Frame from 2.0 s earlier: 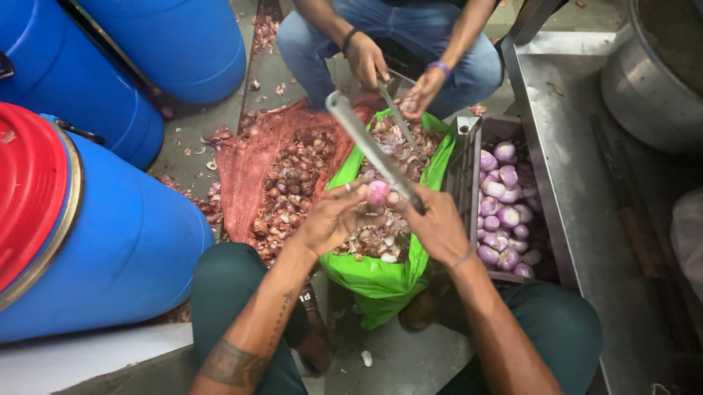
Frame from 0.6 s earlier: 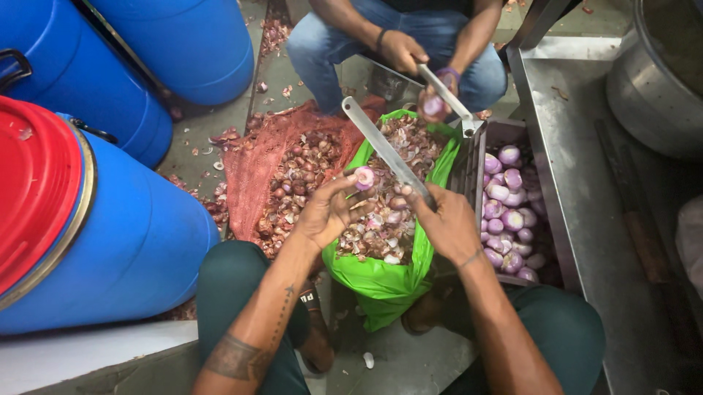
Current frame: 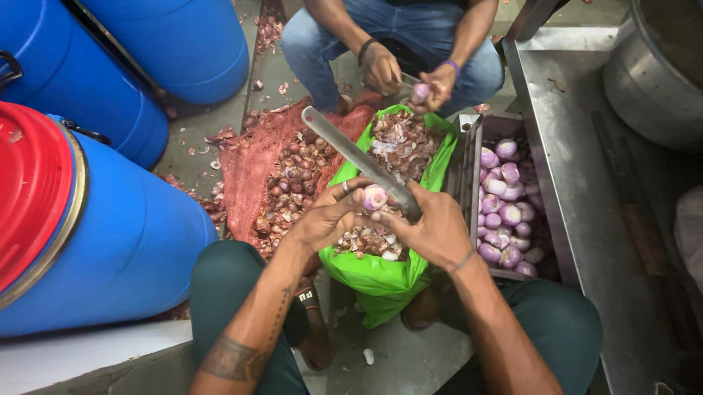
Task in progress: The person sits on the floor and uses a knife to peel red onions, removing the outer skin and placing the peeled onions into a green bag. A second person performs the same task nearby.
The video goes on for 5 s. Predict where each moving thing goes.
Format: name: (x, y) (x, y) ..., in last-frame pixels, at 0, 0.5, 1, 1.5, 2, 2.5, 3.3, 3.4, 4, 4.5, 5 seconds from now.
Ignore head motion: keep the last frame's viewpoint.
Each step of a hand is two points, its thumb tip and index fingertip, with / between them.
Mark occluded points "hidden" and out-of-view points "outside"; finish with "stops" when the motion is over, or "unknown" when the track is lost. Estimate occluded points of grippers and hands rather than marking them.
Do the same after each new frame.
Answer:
long steel knife: (362, 161) (365, 159) (370, 146) (367, 149) (388, 146) (368, 160) (375, 146) (374, 145) (401, 131) (528, 113) (483, 118)
small red onion: (375, 197) (374, 196) (374, 186) (372, 189) (368, 178) (379, 197) (375, 184) (377, 186) (347, 175) hidden hidden
left hand: (358, 194)/(380, 182) (360, 192)/(378, 178) (363, 192)/(374, 172) (358, 190)/(373, 174) (354, 184)/(355, 169) (365, 204)/(381, 185) (368, 202)/(368, 174) (369, 204)/(371, 174) (347, 183)/(336, 164) (460, 178)/(450, 162) (307, 170)/(308, 160)
right hand: (380, 217)/(395, 199) (379, 214)/(396, 205) (384, 200)/(389, 200) (399, 194)/(412, 230) (399, 192)/(410, 204) (381, 213)/(400, 202) (385, 195)/(395, 213) (391, 192)/(401, 222) (429, 169)/(432, 208) (536, 139)/(496, 177) (513, 156)/(478, 195)

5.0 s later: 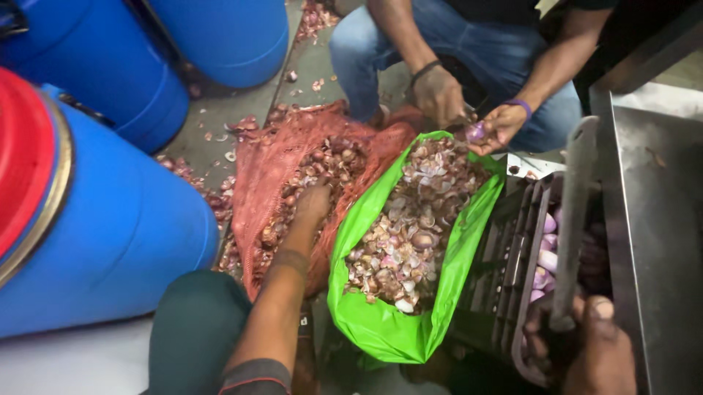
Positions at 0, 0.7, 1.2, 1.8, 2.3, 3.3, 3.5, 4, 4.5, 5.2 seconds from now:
long steel knife: (572, 225) (455, 241) (424, 255) (427, 250) (412, 238) (427, 236) (426, 243) (422, 234) (423, 234) (420, 219)
small red onion: hidden (367, 193) (419, 321) (425, 317) (426, 300) (424, 305) (421, 303) (422, 297) (420, 291) (420, 283)
left hand: (329, 193)/(332, 181) (369, 199)/(372, 180) (411, 340)/(431, 297) (417, 335)/(437, 299) (415, 314)/(427, 283) (413, 318)/(434, 281) (413, 315)/(432, 283) (412, 309)/(432, 282) (412, 303)/(429, 275) (416, 293)/(427, 260)
right hand: (611, 298)/(539, 320) (467, 310)/(462, 323) (418, 344)/(433, 319) (426, 337)/(435, 312) (428, 305)/(431, 322) (416, 327)/(435, 303) (416, 331)/(435, 303) (421, 324)/(447, 315) (419, 318)/(446, 306) (429, 297)/(427, 309)

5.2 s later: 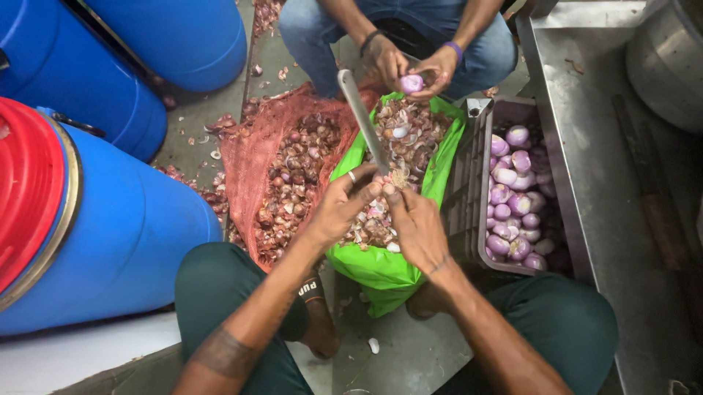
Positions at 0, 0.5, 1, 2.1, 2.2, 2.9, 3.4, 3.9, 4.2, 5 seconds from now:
long steel knife: (369, 133) (395, 118) (389, 126) (370, 144) (371, 143) (360, 139) (384, 128) (361, 146) (361, 139) (403, 117)
small red onion: (381, 184) (367, 165) (387, 188) (384, 187) (383, 186) (384, 188) (371, 172) (375, 181) (372, 175) (380, 165)
left hand: (377, 188)/(385, 169) (358, 178)/(361, 149) (379, 197)/(389, 176) (378, 194)/(390, 172) (375, 192)/(389, 171) (376, 196)/(386, 175) (369, 189)/(360, 164) (373, 196)/(370, 168) (371, 190)/(365, 163) (377, 181)/(373, 150)
right hand: (388, 189)/(394, 208) (433, 165)/(430, 187) (396, 186)/(401, 189) (383, 205)/(403, 198) (383, 203)/(399, 196) (386, 194)/(392, 216) (416, 179)/(422, 192) (388, 202)/(414, 195) (386, 191)/(410, 192) (414, 177)/(410, 190)

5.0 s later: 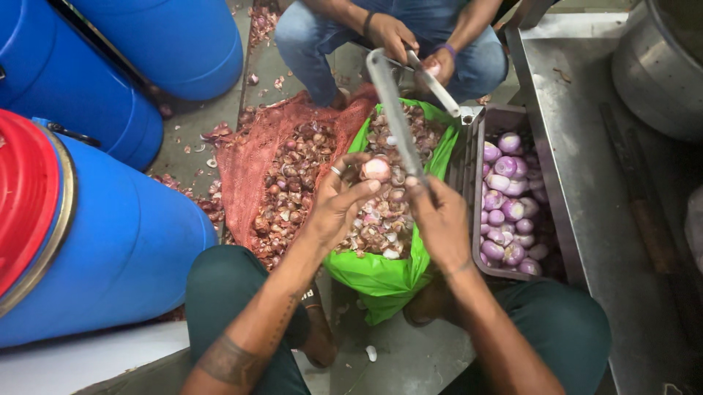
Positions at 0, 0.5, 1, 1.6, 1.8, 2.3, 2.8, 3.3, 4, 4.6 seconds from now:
long steel knife: (398, 123) (414, 139) (408, 147) (410, 148) (416, 145) (398, 131) (385, 141) (369, 149) (403, 126) (400, 135)
small red onion: (376, 170) (393, 194) (394, 202) (397, 206) (390, 200) (385, 193) (385, 195) (381, 198) (383, 198) (382, 191)
left hand: (373, 186)/(368, 156) (395, 215)/(399, 174) (393, 220)/(398, 186) (395, 228)/(400, 192) (388, 212)/(396, 182) (384, 203)/(387, 179) (388, 217)/(380, 190) (381, 216)/(379, 182) (369, 202)/(382, 185) (377, 197)/(380, 177)
right hand: (409, 182)/(405, 194) (409, 200)/(400, 189) (408, 206)/(397, 194) (406, 208)/(395, 199) (408, 208)/(404, 202) (397, 201)/(400, 179) (400, 204)/(404, 187) (393, 209)/(400, 181) (401, 204)/(402, 186) (398, 190)/(414, 172)

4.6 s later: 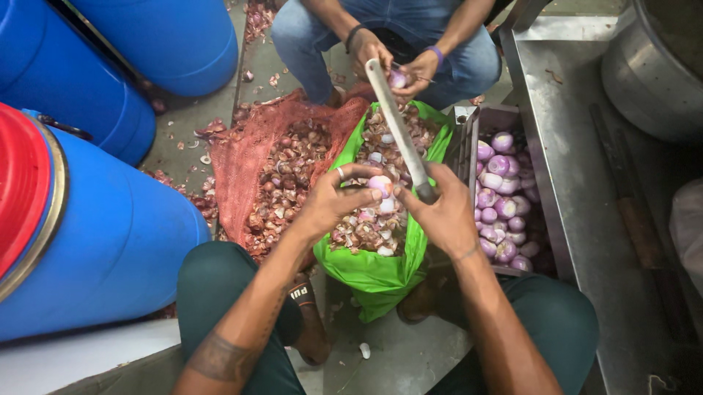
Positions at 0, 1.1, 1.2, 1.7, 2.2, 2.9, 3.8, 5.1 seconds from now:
long steel knife: (399, 131) (377, 135) (379, 132) (391, 121) (389, 125) (417, 122) (396, 211) (380, 211)
left hand: (375, 192)/(378, 172) (386, 215)/(380, 187) (385, 216)/(381, 189) (372, 203)/(387, 172) (376, 195)/(374, 165) (381, 214)/(384, 187) (313, 134)/(318, 115) (271, 214)/(254, 214)
right hand: (396, 186)/(412, 168) (396, 206)/(405, 195) (398, 206)/(406, 195) (391, 207)/(401, 173) (394, 209)/(395, 184) (405, 182)/(412, 181) (411, 238)/(423, 230) (406, 236)/(414, 221)

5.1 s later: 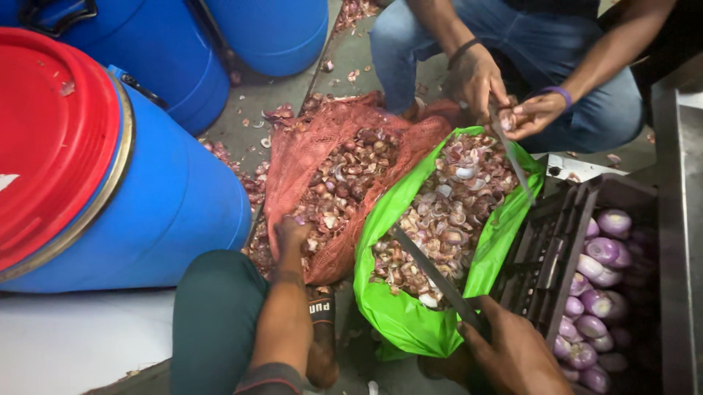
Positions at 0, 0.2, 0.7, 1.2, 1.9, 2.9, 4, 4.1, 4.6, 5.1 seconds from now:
long steel knife: (437, 280) (437, 279) (442, 288) (440, 245) (429, 240) (442, 226) (474, 196) (464, 205) (449, 224) (448, 225)
larger red onion: hidden hidden (318, 214) (368, 224) (429, 297) (439, 279) (398, 228) (404, 231) (432, 267) (437, 280)
left hand: (312, 224)/(295, 218) (321, 210)/(293, 204) (331, 203)/(332, 204) (375, 245)/(373, 213) (416, 317)/(439, 273) (426, 294)/(446, 261) (404, 236)/(391, 207) (396, 237)/(390, 215) (416, 273)/(438, 243) (424, 299)/(443, 255)
right hand: (462, 325)/(475, 305) (464, 326)/(478, 302) (464, 335)/(478, 318) (472, 326)/(465, 311) (424, 331)/(443, 299) (431, 309)/(435, 303) (475, 278)/(456, 307) (494, 277)/(472, 296) (427, 300)/(446, 292) (435, 311)/(450, 287)

